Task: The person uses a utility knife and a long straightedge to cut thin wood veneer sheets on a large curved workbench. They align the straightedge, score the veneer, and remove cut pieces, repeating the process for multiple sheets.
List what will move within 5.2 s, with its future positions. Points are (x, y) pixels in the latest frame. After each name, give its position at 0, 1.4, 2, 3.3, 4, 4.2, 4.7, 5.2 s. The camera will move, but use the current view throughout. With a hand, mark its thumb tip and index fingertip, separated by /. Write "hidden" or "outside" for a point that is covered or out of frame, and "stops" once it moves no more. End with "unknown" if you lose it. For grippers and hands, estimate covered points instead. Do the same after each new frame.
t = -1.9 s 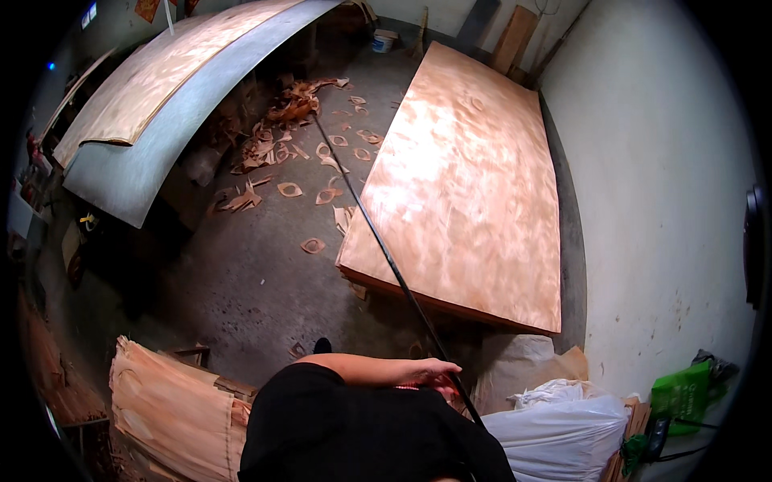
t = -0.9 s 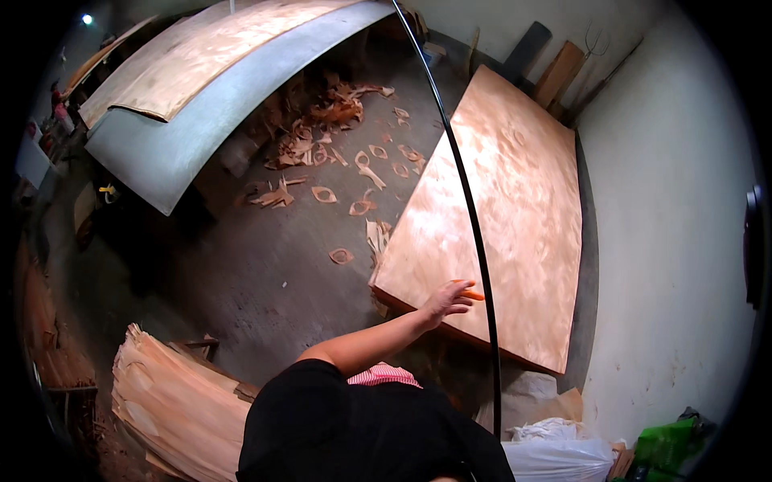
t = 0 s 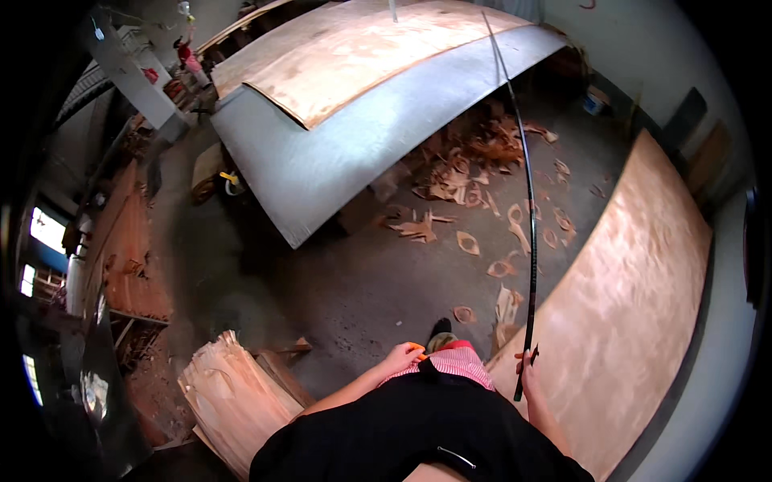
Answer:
long black rod: (530, 193) (490, 97) (491, 100) (428, 96) (402, 72) stops
black utility knife: (534, 355) (463, 176) (446, 170) (459, 166) (521, 142) (547, 132) (571, 129) (573, 102)
large veneer sheet with a knot: (362, 57) (323, 50) (328, 48) (382, 59) (428, 50) (428, 44) (458, 31) (466, 31)
left hand: (420, 349)/(423, 348) (322, 126)/(309, 121) (307, 112)/(312, 113) (376, 165)/(374, 172) (414, 118)/(405, 107) (463, 94)/(456, 84) (493, 69)/(485, 62) (501, 75)/(488, 64)
right hand: (530, 350)/(519, 356) (454, 170)/(443, 179) (448, 157)/(439, 165) (453, 157)/(447, 159) (514, 141)/(512, 145) (541, 131)/(537, 134) (566, 128)/(564, 130) (569, 103)/(569, 104)

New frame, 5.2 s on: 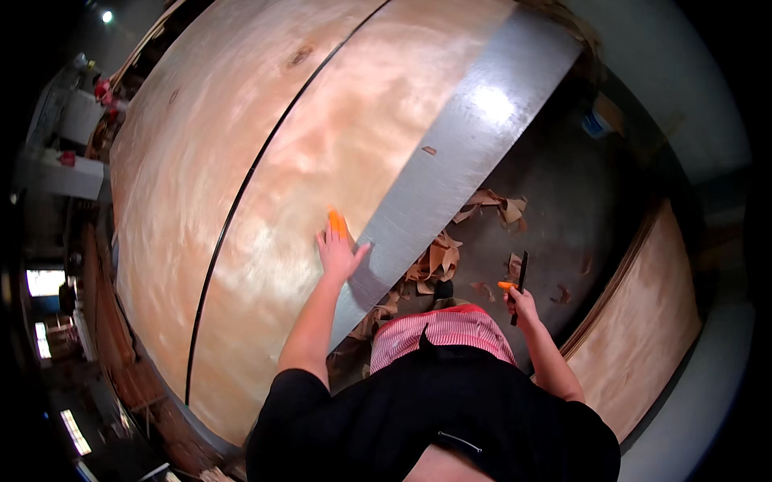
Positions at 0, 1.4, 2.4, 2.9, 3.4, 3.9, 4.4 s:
long black rod: (251, 172) (251, 172) (330, 190) (275, 184) (223, 178) stops
black utility knife: (520, 286) (480, 294) (469, 294) (466, 302) (438, 308) (439, 347) (391, 380)
large veneer sheet with a knot: (271, 169) (295, 212) (269, 200) stops
left hand: (366, 248)/(339, 222) (312, 267)/(282, 253) (244, 330)/(232, 321) (221, 282)/(211, 277) (353, 396)/(346, 389) (403, 454)/(393, 449) (377, 472)/(369, 468)
right hand: (510, 287)/(508, 293) (472, 299)/(471, 309) (463, 307)/(458, 308) (463, 318)/(460, 319) (442, 321)/(440, 321) (447, 357)/(447, 357) (399, 387)/(401, 388)

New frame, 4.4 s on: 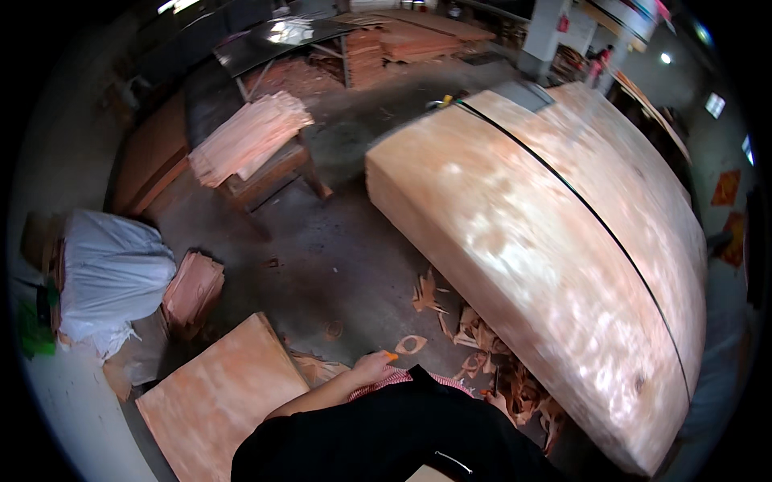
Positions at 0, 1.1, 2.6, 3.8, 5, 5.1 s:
black utility knife: (496, 383) hidden hidden (394, 443) (587, 476) (595, 472)
small veneer piece with cutouts: (250, 137) (250, 137) (288, 143) (543, 306) (654, 347) (652, 348)
left hand: (394, 370)/(394, 358) (265, 218)/(262, 213) (282, 115)/(283, 114) (576, 257)/(559, 272) (666, 349)/(661, 355) (662, 351)/(657, 357)
right hand: (487, 391)/(482, 391) (357, 206)/(353, 211) (338, 298)/(339, 300) (388, 438)/(389, 435) (584, 474)/(582, 471) (591, 469)/(589, 466)

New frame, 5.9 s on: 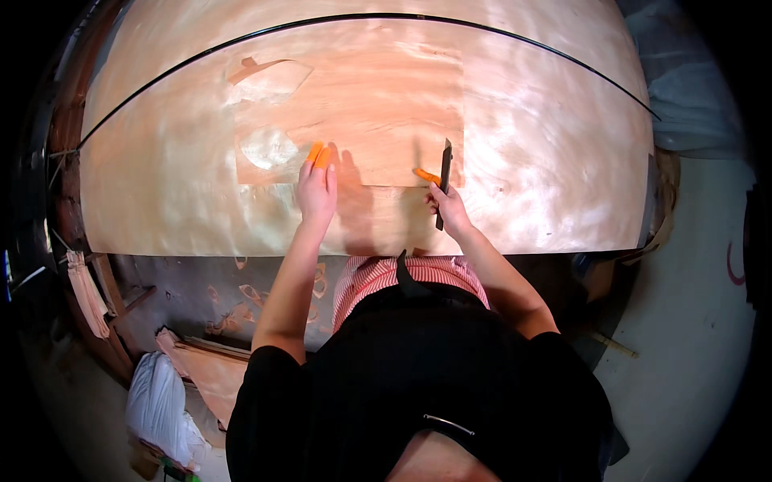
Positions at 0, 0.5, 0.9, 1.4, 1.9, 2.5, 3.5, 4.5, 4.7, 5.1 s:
black utility knife: (444, 181) (431, 191) (362, 178) (440, 176) (383, 153) (445, 170) (494, 168) (458, 185) (481, 174) (479, 219)
small veneer piece with cutouts: (350, 120) (353, 123) (353, 123) (353, 123) (353, 123) (353, 123) (353, 123) (357, 130) (347, 131) (309, 0)
left hand: (334, 168)/(328, 156) (335, 168)/(321, 149) (335, 170)/(325, 150) (351, 173)/(326, 150) (352, 175)/(324, 151) (354, 173)/(325, 148) (352, 175)/(326, 150) (332, 158)/(318, 131) (311, 120)/(308, 113) outside
right hand: (432, 183)/(429, 188) (426, 211)/(432, 193) (380, 201)/(373, 181) (476, 174)/(465, 175) (418, 143)/(411, 142) (460, 183)/(463, 179) (482, 179)/(480, 180) (442, 184)/(450, 178) (457, 181)/(467, 181) (467, 229)/(466, 225)

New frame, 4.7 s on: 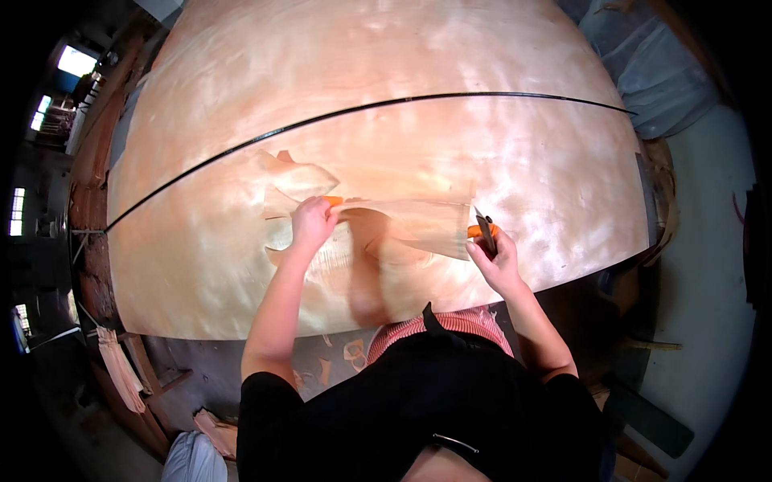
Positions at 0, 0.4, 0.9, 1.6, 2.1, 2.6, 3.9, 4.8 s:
black utility knife: (486, 235) (494, 272) (454, 331) (376, 389) (332, 372) (286, 358) (394, 400) (498, 306)
small veneer piece with cutouts: (368, 217) (309, 98) (297, 88) stops
white tape strip: hidden hidden hidden hidden (59, 335) (62, 334) (370, 400) (473, 298)
left hand: (336, 212)/(332, 207) (276, 105)/(265, 98) (299, 249)/(287, 230) (286, 408)/(278, 399) (124, 353)/(125, 347) (44, 333)/(43, 325) (341, 411)/(363, 395) (440, 273)/(437, 243)
right hand: (468, 245)/(476, 243) (485, 282)/(484, 280) (446, 339)/(447, 343) (371, 394)/(375, 396) (330, 379)/(334, 384) (286, 365)/(290, 371) (375, 405)/(376, 394) (478, 312)/(475, 314)

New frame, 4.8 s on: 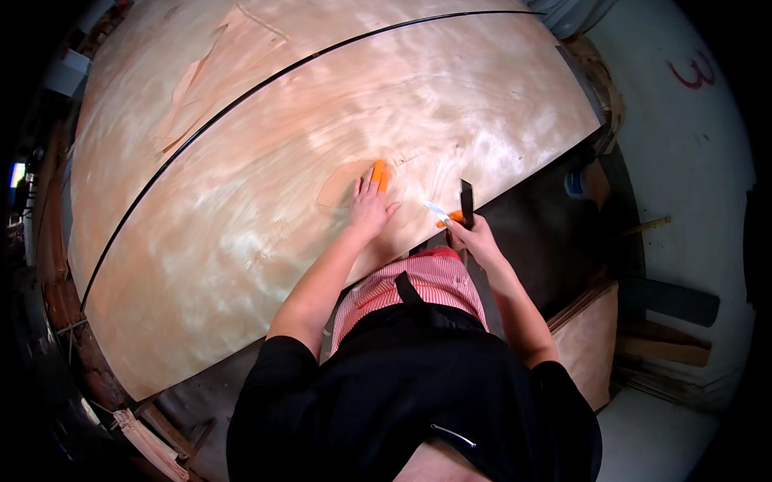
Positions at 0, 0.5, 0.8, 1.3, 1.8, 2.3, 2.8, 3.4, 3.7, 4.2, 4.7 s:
black utility knife: (467, 211) (411, 170) (422, 181) (446, 171) (362, 186) (332, 188) (342, 192) (370, 165) (355, 162) (355, 161) (395, 189)
white tape strip: (438, 212) (394, 179) (404, 185) (426, 181) (343, 199) (327, 205) (340, 201) (354, 174) (344, 176) (354, 173) (386, 202)
left hand: (397, 205)/(383, 177) (396, 208)/(381, 180) (403, 208)/(395, 178) (391, 212)/(379, 186) (353, 228)/(334, 209) (339, 228)/(311, 210) (350, 230)/(322, 206) (353, 206)/(337, 187) (351, 203)/(333, 184) (349, 197)/(339, 183) (381, 224)/(369, 202)
right hand: (449, 223)/(447, 227) (403, 186)/(403, 190) (411, 193)/(413, 198) (438, 182)/(438, 189) (356, 202)/(360, 205) (337, 207)/(345, 211) (356, 193)/(360, 189) (366, 178)/(364, 179) (355, 180)/(356, 182) (371, 172)/(377, 171) (389, 202)/(389, 205)

